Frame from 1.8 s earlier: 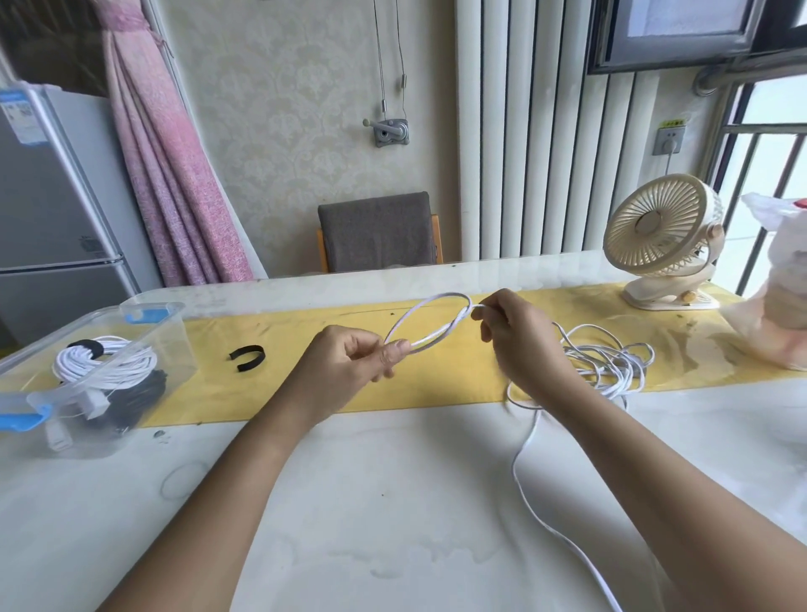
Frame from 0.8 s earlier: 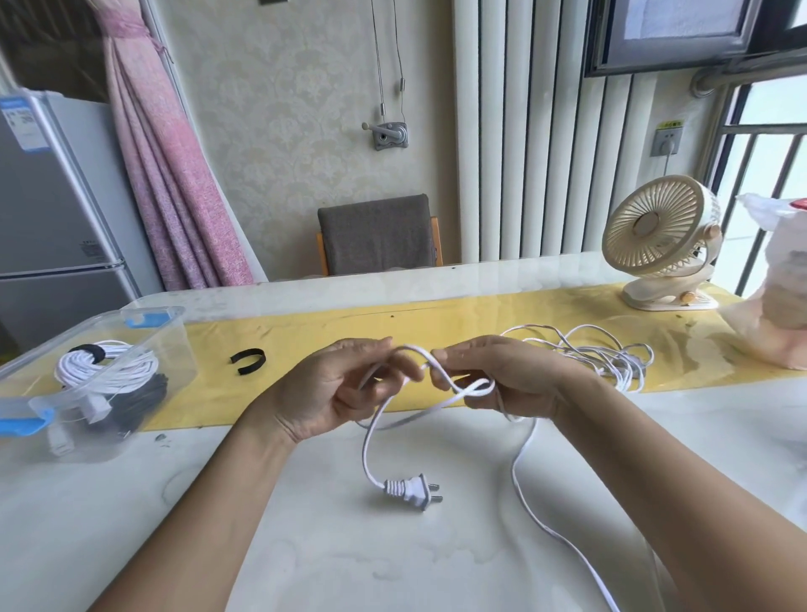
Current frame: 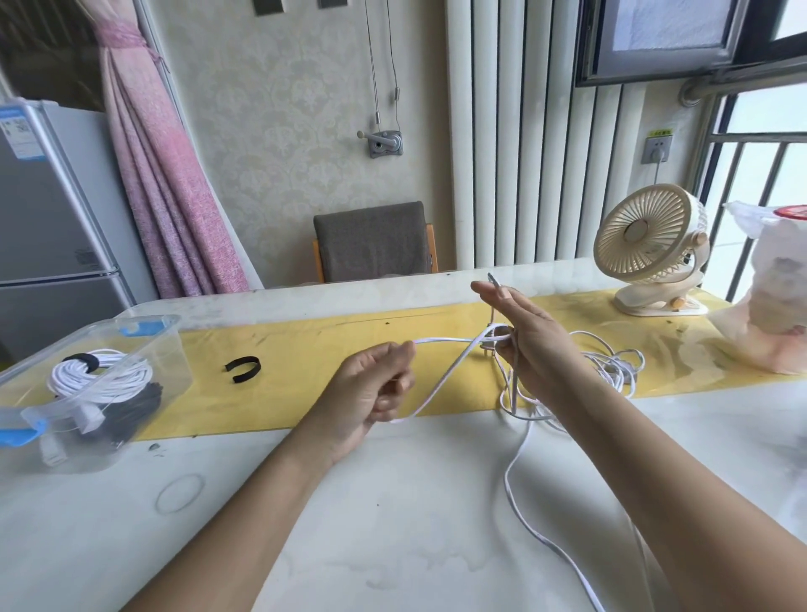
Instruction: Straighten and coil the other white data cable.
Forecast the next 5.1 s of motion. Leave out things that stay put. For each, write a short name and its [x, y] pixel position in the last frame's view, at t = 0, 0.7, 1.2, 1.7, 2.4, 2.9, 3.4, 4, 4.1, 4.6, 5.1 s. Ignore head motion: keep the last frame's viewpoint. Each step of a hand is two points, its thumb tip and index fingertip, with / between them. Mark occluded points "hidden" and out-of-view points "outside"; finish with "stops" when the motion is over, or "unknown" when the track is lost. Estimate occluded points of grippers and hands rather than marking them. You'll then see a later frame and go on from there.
long white cable with two-prong plug: [530, 401] [537, 389] [537, 392] [544, 381] [549, 377] [557, 379] [526, 388] [506, 398] [502, 405] [481, 406] [455, 456]
left hand: [415, 342]/[393, 374] [295, 301]/[282, 278] [377, 348]/[364, 337] [276, 306]/[258, 343] [262, 366]/[261, 365] [556, 482]/[565, 433] [366, 397]/[370, 396] [420, 360]/[416, 343] [428, 359]/[421, 333] [420, 341]/[416, 330] [333, 289]/[352, 300]
right hand: [494, 290]/[467, 292] [474, 300]/[478, 330] [457, 322]/[454, 345] [537, 258]/[528, 281] [568, 285]/[563, 304] [681, 368]/[658, 355] [594, 385]/[592, 375] [470, 313]/[485, 274] [430, 331]/[442, 301] [418, 327]/[412, 315] [373, 421]/[374, 441]

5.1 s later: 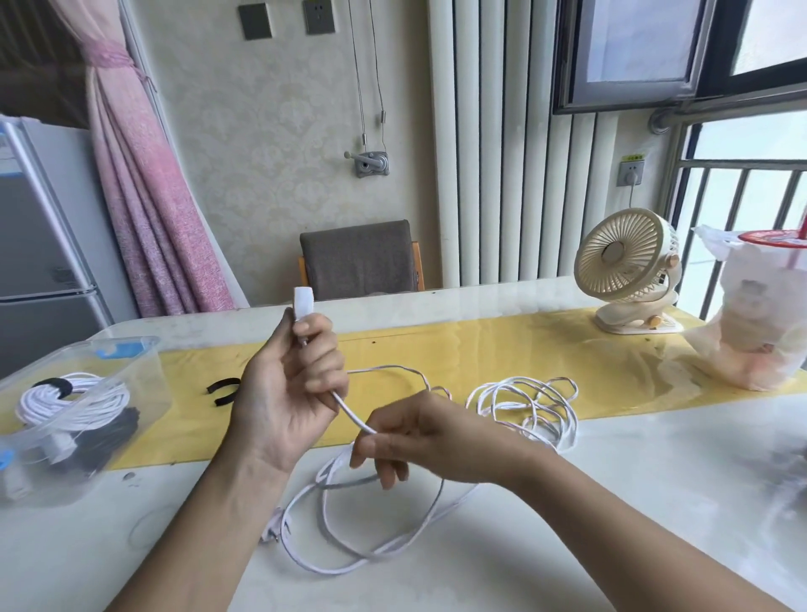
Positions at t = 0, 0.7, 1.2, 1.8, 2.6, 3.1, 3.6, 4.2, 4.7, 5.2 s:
long white cable with two-prong plug: [441, 482] [439, 454] [446, 453] [412, 468] [444, 423] [451, 433] [481, 429] [412, 409] [417, 435] [420, 433]
left hand: [319, 311]/[338, 324] [395, 383]/[344, 433] [407, 397]/[429, 421] [311, 345]/[346, 346] [355, 399]/[366, 470] [360, 399]/[374, 431] [300, 346]/[320, 363] [255, 306]/[271, 305] [354, 409]/[356, 456] [363, 380]/[379, 417]
right hand: [360, 446]/[360, 467] [454, 353]/[497, 354] [468, 309]/[449, 311] [367, 418]/[341, 415] [480, 326]/[498, 363] [469, 309]/[502, 346] [334, 448]/[316, 453] [362, 457]/[344, 462] [421, 381]/[439, 400] [443, 326]/[461, 377]

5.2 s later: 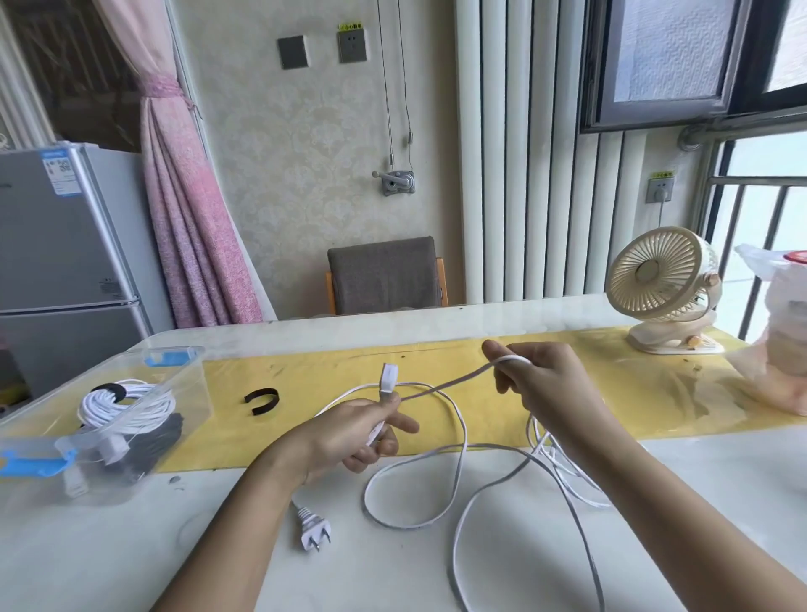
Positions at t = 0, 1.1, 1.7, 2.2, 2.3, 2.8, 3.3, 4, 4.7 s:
long white cable with two-prong plug: [464, 447] [462, 449] [473, 443] [466, 451] [421, 431] [408, 456] [462, 451] [466, 455] [462, 450]
left hand: [400, 393]/[415, 431] [340, 345]/[327, 368] [422, 427]/[425, 473] [373, 362]/[404, 384] [368, 359]/[398, 376] [334, 332]/[344, 338] [401, 418]/[375, 451] [392, 365]/[412, 393] [261, 353]/[258, 357]
right hand: [482, 342]/[501, 393] [445, 426]/[449, 439] [502, 366]/[496, 377] [425, 405]/[417, 417] [409, 437]/[389, 440] [434, 464]/[400, 462] [515, 374]/[500, 376] [449, 387]/[445, 385] [484, 334]/[476, 358]

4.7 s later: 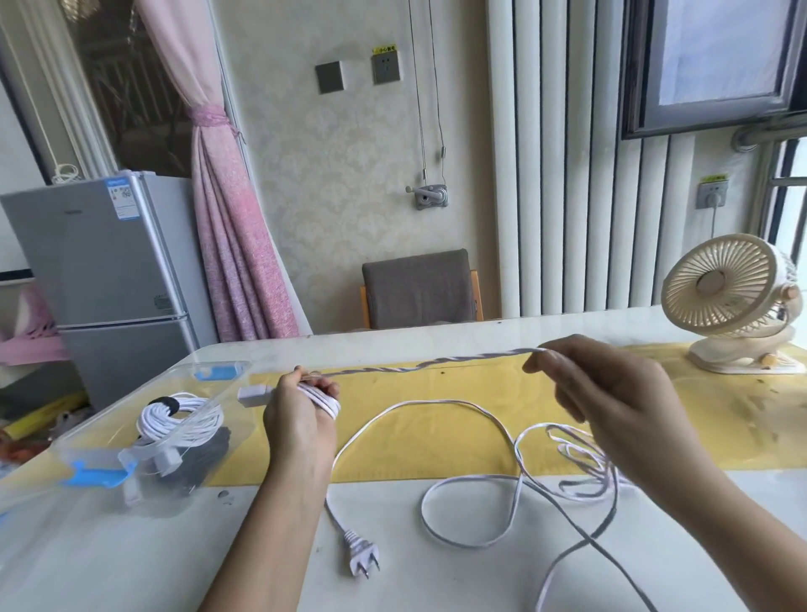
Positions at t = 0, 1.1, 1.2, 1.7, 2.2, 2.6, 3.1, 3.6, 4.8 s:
long white cable with two-prong plug: [517, 477] [444, 457] [446, 465] [508, 436] [519, 453] [521, 477] [461, 478] [518, 478] [432, 472]
left hand: [306, 370]/[304, 374] [418, 343]/[408, 383] [436, 366]/[413, 411] [490, 463]/[496, 504] [437, 402]/[461, 424] [401, 378]/[437, 384] [427, 358]/[436, 381] [488, 449]/[471, 487] [414, 371]/[436, 372]
right hand: [542, 354]/[533, 380] [443, 462]/[459, 512] [451, 465]/[481, 507] [523, 403]/[563, 420] [526, 377]/[516, 412] [489, 418]/[458, 431] [480, 484]/[476, 499] [512, 415]/[554, 437] [471, 523]/[441, 525]

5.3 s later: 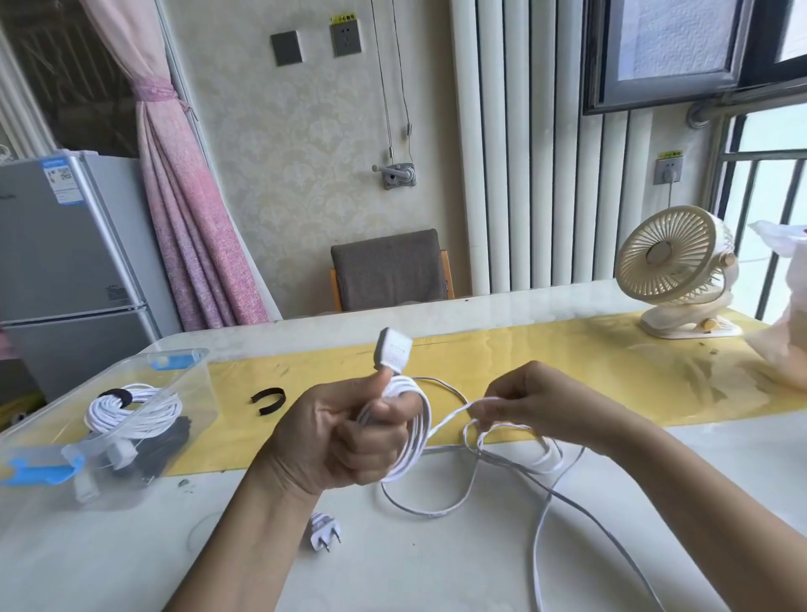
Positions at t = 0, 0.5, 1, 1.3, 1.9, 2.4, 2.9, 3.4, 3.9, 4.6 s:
long white cable with two-prong plug: [429, 439] [472, 449] [465, 448] [390, 451] [393, 447] [449, 450] [446, 450] [386, 449] [394, 439] [404, 433]
left hand: [409, 369]/[413, 402] [430, 423]/[412, 453] [366, 344]/[392, 377] [355, 344]/[361, 358] [357, 368]/[344, 385] [435, 438]/[443, 480] [389, 356]/[413, 399] [367, 343]/[378, 341] [386, 373]/[385, 408] [431, 409]/[439, 454]
right hand: [464, 415]/[482, 437] [513, 357]/[544, 384] [445, 383]/[472, 423] [402, 482]/[383, 496] [436, 442]/[432, 452] [496, 358]/[500, 372] [448, 390]/[430, 404] [405, 497]/[380, 500] [456, 432]/[461, 436] [505, 381]/[497, 398]

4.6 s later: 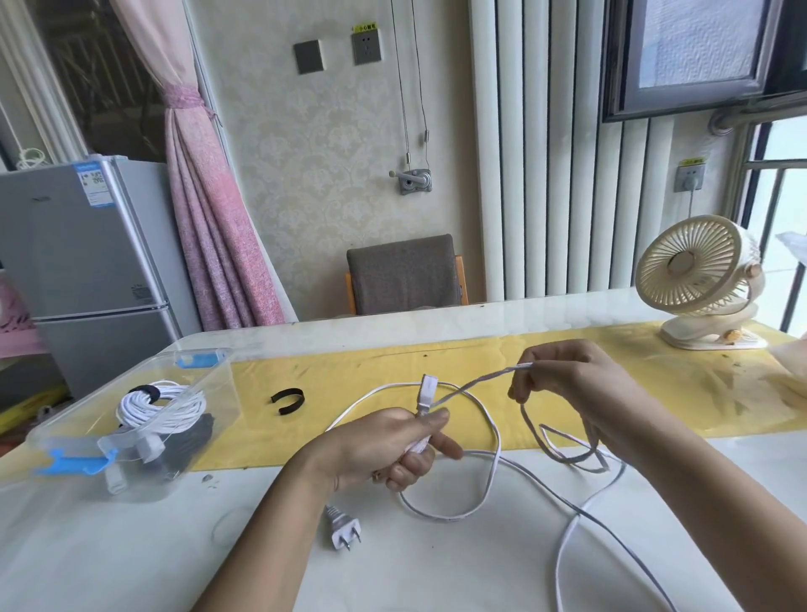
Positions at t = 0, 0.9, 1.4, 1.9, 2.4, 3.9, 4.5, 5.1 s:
long white cable with two-prong plug: [425, 435] [378, 422] [421, 442] [432, 442] [406, 417] [426, 443] [392, 409] [399, 407]
left hand: [452, 412]/[458, 458] [352, 325]/[364, 337] [416, 377]/[405, 433] [452, 402]/[461, 460] [398, 349]/[433, 372] [446, 405]/[462, 451] [378, 342]/[404, 352] [386, 360]/[419, 363]
right hand: [527, 387]/[519, 403] [426, 479]/[405, 489] [478, 435]/[508, 455] [507, 396]/[478, 397] [454, 434]/[413, 432] [493, 386]/[518, 400] [430, 481]/[402, 479] [477, 424]/[474, 438]

